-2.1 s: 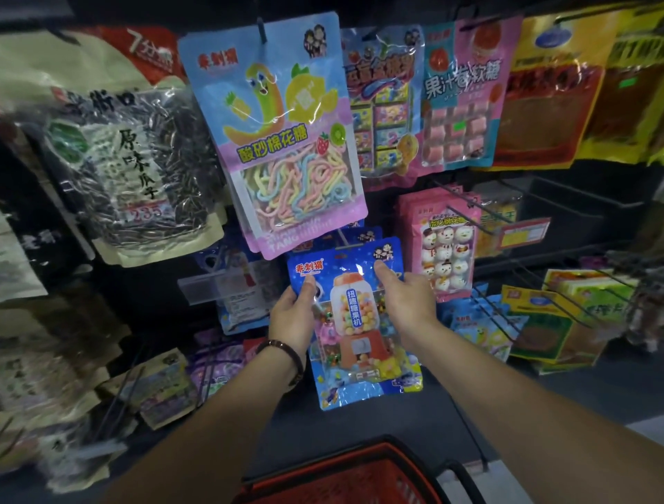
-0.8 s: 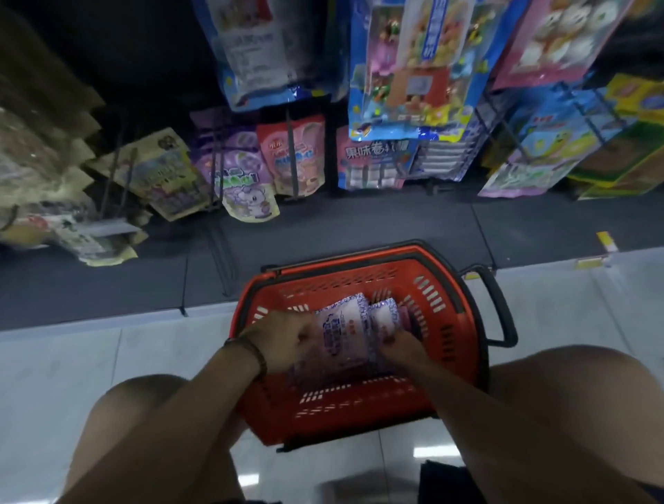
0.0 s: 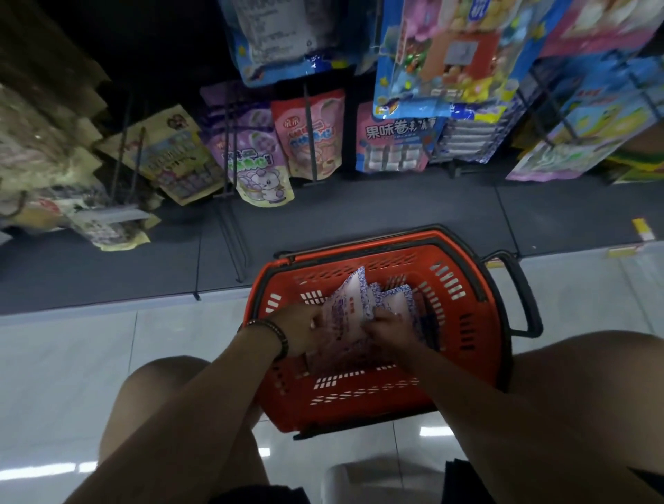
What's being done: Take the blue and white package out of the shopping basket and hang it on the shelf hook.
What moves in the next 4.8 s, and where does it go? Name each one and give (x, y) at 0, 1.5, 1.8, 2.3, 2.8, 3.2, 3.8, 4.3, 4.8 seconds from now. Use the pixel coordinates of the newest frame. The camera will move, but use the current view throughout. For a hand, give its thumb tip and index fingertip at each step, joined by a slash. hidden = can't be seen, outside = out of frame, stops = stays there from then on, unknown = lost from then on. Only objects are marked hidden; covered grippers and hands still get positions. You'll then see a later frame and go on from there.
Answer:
blue and white candy package: (342, 324) (477, 329) (466, 341) (514, 269) (553, 197) (531, 188) (516, 184) (502, 140) (499, 149)
left hand: (326, 330)/(321, 328) (504, 412)/(455, 294) (415, 323)/(424, 304) (468, 239)/(426, 216) (528, 203)/(522, 198) (517, 157)/(494, 159) (503, 145)/(464, 159) (484, 112)/(443, 130) (453, 173)/(445, 184)
right hand: (364, 329)/(360, 327) (440, 344)/(445, 303) (524, 284)/(537, 245) (566, 249)/(577, 243) (590, 193)/(591, 207) (583, 149)/(568, 170) (585, 145)/(587, 155) (520, 164)/(531, 147) (487, 196)/(486, 190)

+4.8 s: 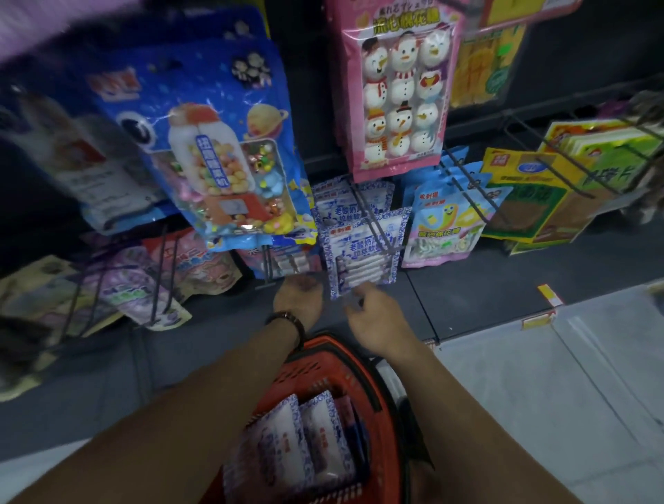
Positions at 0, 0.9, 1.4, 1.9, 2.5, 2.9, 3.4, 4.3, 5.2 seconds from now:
blue and white candy package: (270, 454) (256, 462) (243, 456) (229, 466) (205, 477) (208, 475) (176, 452) (352, 314) (378, 291)
left hand: (318, 281)/(317, 291) (201, 474)/(198, 471) (204, 463)/(211, 468) (183, 499)/(184, 437) outside/(113, 490) outside/(33, 482) outside/(108, 480) (307, 332)/(305, 319) (355, 268)/(353, 275)
right hand: (346, 303)/(352, 293) (298, 472)/(316, 443) (272, 476)/(263, 476) (242, 475)/(234, 458) (207, 461)/(225, 416) (201, 487)/(200, 456) (224, 448)/(260, 374) (401, 308)/(403, 320) (425, 262)/(426, 264)

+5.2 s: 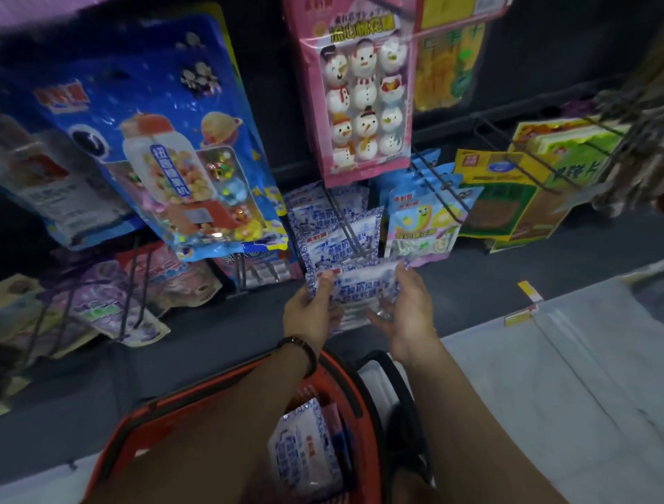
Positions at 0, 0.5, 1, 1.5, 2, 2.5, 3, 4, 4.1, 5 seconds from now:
blue and white candy package: (356, 295) (352, 279) (357, 264) (348, 256) stops
blue and white candy package: (301, 454) (301, 454) (301, 454) (292, 463) (305, 462) (286, 455) (270, 428) (261, 367) (253, 351) (292, 332)
left hand: (330, 273)/(329, 280) (325, 251)/(314, 273) (314, 249)/(300, 266) (218, 460)/(221, 459) (204, 471)/(208, 460) (195, 474)/(196, 468) (154, 501)/(168, 435) outside/(2, 467) outside/(82, 490) (192, 405)/(178, 405)
right hand: (398, 263)/(402, 266) (381, 264)/(383, 251) (322, 292)/(324, 317) (286, 428)/(294, 438) (301, 476)/(327, 460) (282, 459)/(279, 453) (224, 456)/(206, 447) (175, 489)/(188, 450) outside/(160, 453) (297, 381)/(332, 394)

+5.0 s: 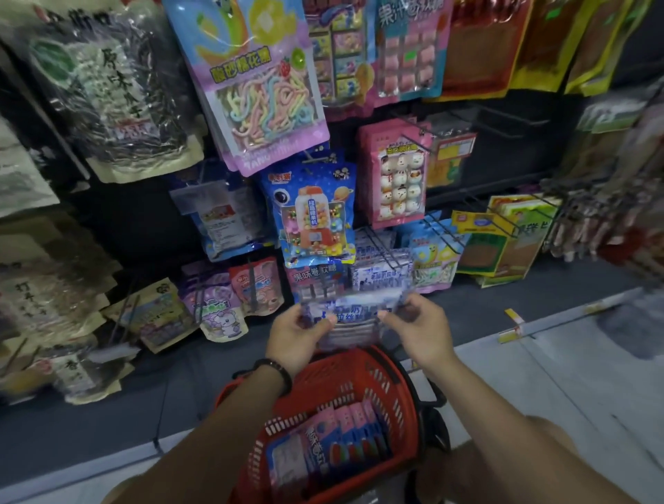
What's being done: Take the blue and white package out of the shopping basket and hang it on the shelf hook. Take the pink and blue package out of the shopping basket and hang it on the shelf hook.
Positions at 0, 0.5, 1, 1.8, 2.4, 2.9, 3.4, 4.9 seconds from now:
blue and white candy package: (353, 317) (390, 298) (394, 300) (383, 287) stops
pink and blue candy package: (303, 453) (303, 453) (303, 453) (303, 453) (303, 453) (313, 461) (311, 463) (309, 342)
left hand: (333, 317)/(325, 319) (379, 289)/(374, 291) (388, 282)/(381, 293) (371, 268)/(351, 288) (336, 362)/(338, 359) (289, 399)/(289, 397) (276, 399)/(277, 404) (280, 369)/(235, 344)
right hand: (379, 313)/(397, 321) (410, 283)/(420, 296) (412, 274)/(421, 278) (390, 284)/(401, 275) (345, 356)/(350, 365) (325, 445)/(329, 438) (324, 445)/(333, 459) (320, 356)/(319, 345)

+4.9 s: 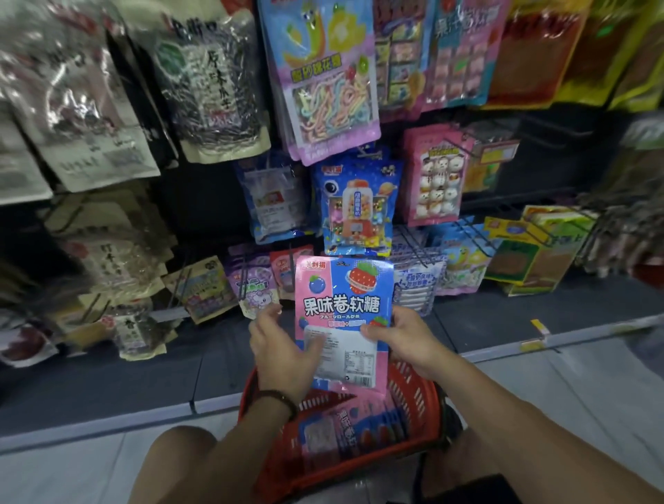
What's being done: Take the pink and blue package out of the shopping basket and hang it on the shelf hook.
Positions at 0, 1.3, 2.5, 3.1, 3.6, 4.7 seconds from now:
pink and blue candy package: (343, 323) (364, 301) (361, 281) (348, 273) stops
left hand: (325, 335)/(287, 310) (349, 303)/(350, 297) (341, 265)/(337, 272) (332, 296)/(328, 298) (318, 382)/(317, 383) (323, 374)/(316, 381)
right hand: (360, 329)/(359, 319) (386, 297)/(384, 290) (374, 279)/(372, 278) (364, 331)/(362, 331) (375, 418)/(377, 419) (352, 422)/(358, 433)

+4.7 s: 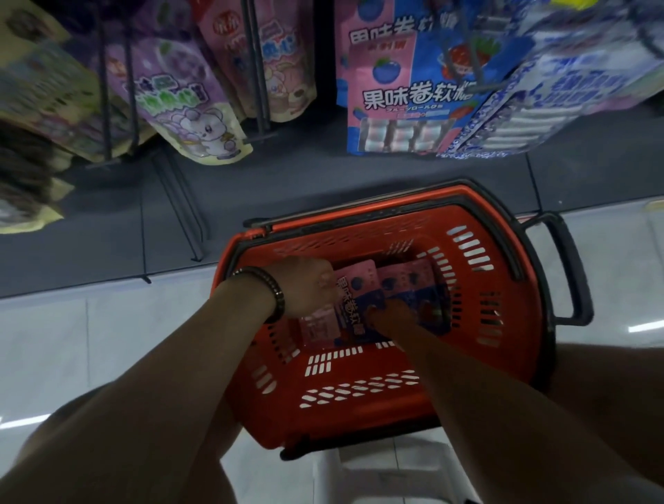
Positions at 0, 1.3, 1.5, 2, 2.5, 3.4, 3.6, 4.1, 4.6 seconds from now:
pink and blue candy package: (344, 304) (419, 335) (486, 321) (440, 308) (477, 218) (420, 156) (415, 142) (425, 132) (411, 111)
left hand: (340, 288)/(326, 291) (388, 484)/(377, 415) outside (445, 491)/(423, 360) (447, 287)/(406, 311) (404, 127)/(396, 129) (394, 107)/(383, 112) (416, 82)/(400, 103) (392, 48)/(374, 74)
right hand: (372, 308)/(378, 317) (551, 426)/(551, 391) (634, 441)/outside unknown

